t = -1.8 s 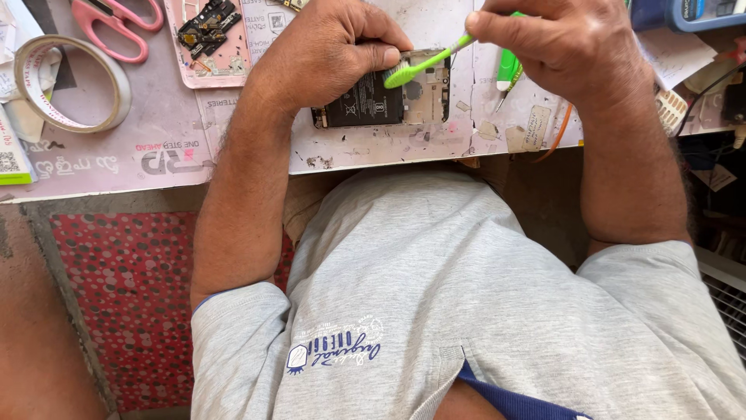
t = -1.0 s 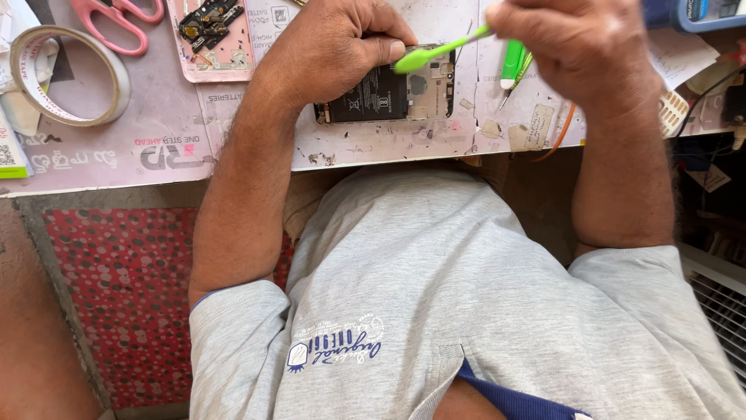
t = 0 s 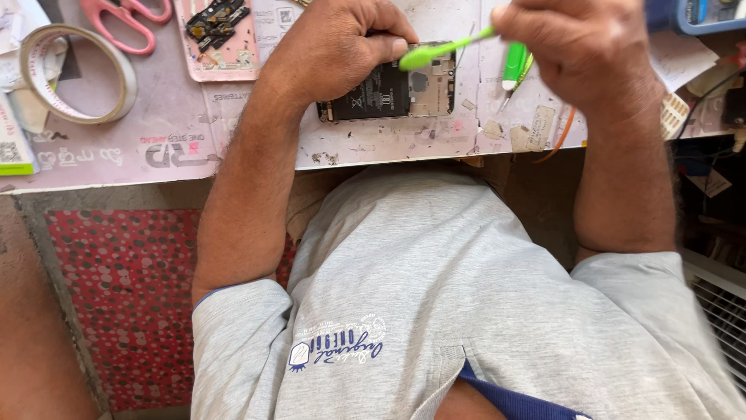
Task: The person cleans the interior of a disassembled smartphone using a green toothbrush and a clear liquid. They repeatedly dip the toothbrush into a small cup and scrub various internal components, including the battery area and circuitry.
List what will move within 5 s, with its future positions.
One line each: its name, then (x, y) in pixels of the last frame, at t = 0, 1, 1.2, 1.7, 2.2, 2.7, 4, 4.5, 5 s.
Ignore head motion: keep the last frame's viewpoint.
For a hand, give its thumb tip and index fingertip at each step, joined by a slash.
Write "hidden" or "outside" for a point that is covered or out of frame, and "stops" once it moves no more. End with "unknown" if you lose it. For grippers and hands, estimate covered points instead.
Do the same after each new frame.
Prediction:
green and purple toothbrush: (476, 37) (479, 26) (483, 22) (471, 33) (469, 30) (476, 28) (485, 76) (488, 69) (476, 52)
opened smartphone with black battery: (387, 87) (389, 79) (394, 79) (390, 79) (386, 83) (387, 83) hidden (388, 84) (390, 60)
right hand: (507, 16)/(500, 22) (507, 11)/(498, 15) (508, 9)/(497, 12) (507, 12)/(496, 15) (500, 11)/(492, 18) (505, 18)/(496, 20) (530, 71)/(521, 61) (523, 72)/(518, 62) (514, 65)/(518, 52)

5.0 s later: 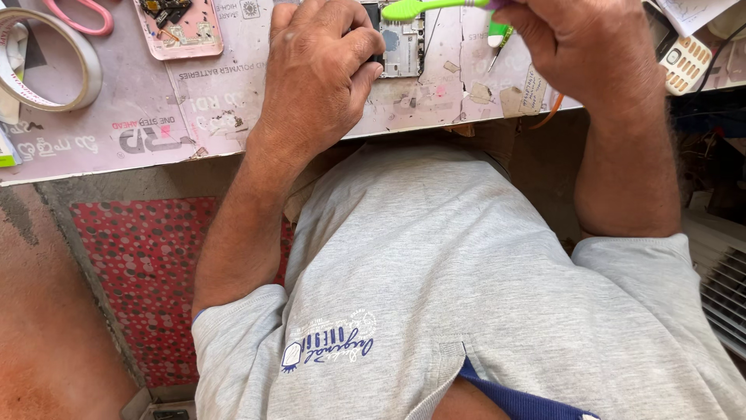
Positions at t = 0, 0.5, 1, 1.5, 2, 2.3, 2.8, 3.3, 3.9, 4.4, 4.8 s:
green and purple toothbrush: (469, 2) (463, 63) (452, 76) (463, 80) (453, 78) (464, 77) (454, 80) (464, 78) (459, 80) stops
left hand: (377, 65)/(376, 55) (380, 62)/(376, 66) (376, 64)/(372, 71) stops
right hand: (513, 14)/outside (476, 93)/(484, 63) (467, 108)/(471, 81) (471, 105)/(474, 82) (469, 105)/(473, 77) (467, 103)/(476, 82) (471, 108)/(472, 78) (468, 106)/(472, 82) (468, 110)/(471, 86) stops

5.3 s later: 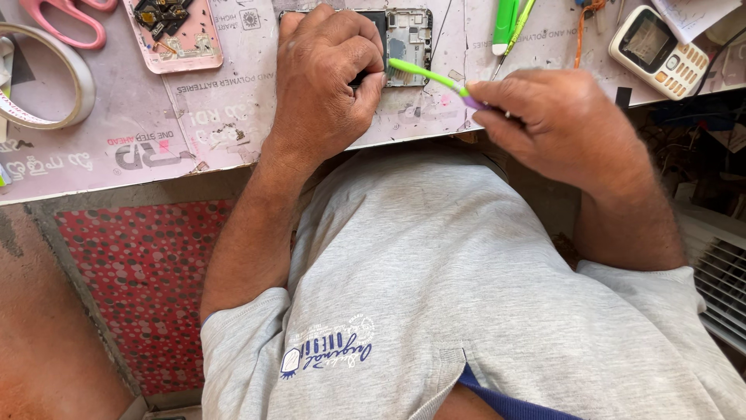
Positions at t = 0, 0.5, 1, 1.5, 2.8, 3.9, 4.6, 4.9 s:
green and purple toothbrush: (459, 89) (492, 51) (481, 9) (406, 10) (343, 93) outside (467, 38) (478, 46)
opened smartphone with black battery: (377, 26) (377, 27) (360, 49) (365, 49) (324, 103) (369, 3) (368, 9) (369, 10)
left hand: (376, 73)/(375, 81) (377, 76)/(375, 79) (356, 95)/(349, 52) (363, 91)/(353, 55) (360, 165)/(340, 167) (352, 61)/(348, 28) (353, 57)/(355, 32) (353, 58)/(355, 32)
right hand: (467, 115)/(471, 94) (505, 84)/(509, 66) (457, 41)/(468, 8) (416, 59)/outside (356, 130)/(343, 85) (478, 28)/outside (480, 39)/(472, 19) (483, 55)/(470, 16)

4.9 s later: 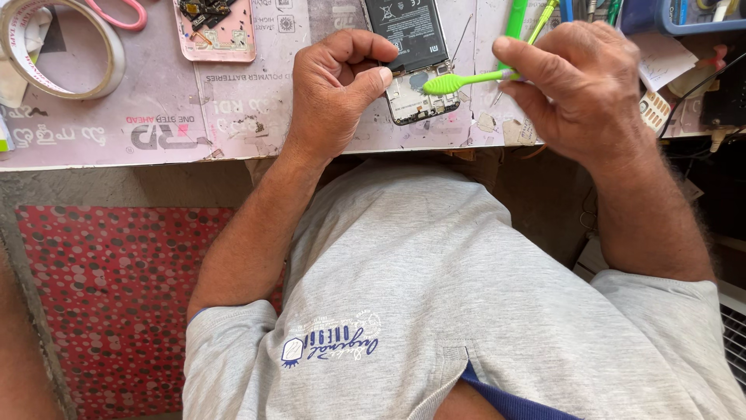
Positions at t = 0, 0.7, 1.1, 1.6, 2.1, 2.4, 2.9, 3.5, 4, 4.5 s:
green and purple toothbrush: (499, 75) (474, 78) (466, 79) (477, 74) (476, 73) (476, 74) (478, 78) (474, 75) (474, 81) (466, 85)
right hand: (500, 84)/(497, 49) (487, 70)/(482, 64) (485, 72)/(478, 65) (492, 65)/(480, 54) (488, 67)/(486, 60) (487, 73)/(484, 59) (484, 78)/(485, 61) (487, 76)/(486, 61) (485, 85)/(480, 66) (479, 82)/(477, 67)

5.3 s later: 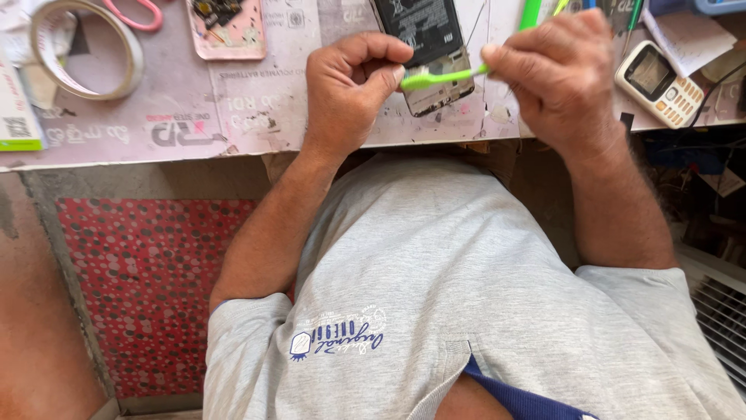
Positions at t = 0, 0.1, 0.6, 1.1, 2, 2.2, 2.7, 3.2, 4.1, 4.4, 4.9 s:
green and purple toothbrush: (476, 71) (477, 60) (475, 46) (474, 47) (478, 47) (478, 47) (470, 54) (476, 47) (481, 47) (471, 54) (472, 46)
opened smartphone with black battery: (421, 30) (413, 20) (417, 5) (415, 6) stops
left hand: (394, 68)/(403, 55) (391, 66)/(401, 50) (396, 52)/(406, 37) (395, 49)/(405, 35) (398, 53)/(406, 40) stops
right hand: (486, 65)/(480, 52) (495, 57)/(496, 48) (503, 38)/(492, 32) (496, 36)/(489, 33) (494, 45)/(490, 30) (495, 46)/(489, 29) (488, 52)/(484, 33) (494, 49)/(490, 31) (499, 44)/(493, 30) (495, 47)/(488, 37) (493, 48)/(489, 32)

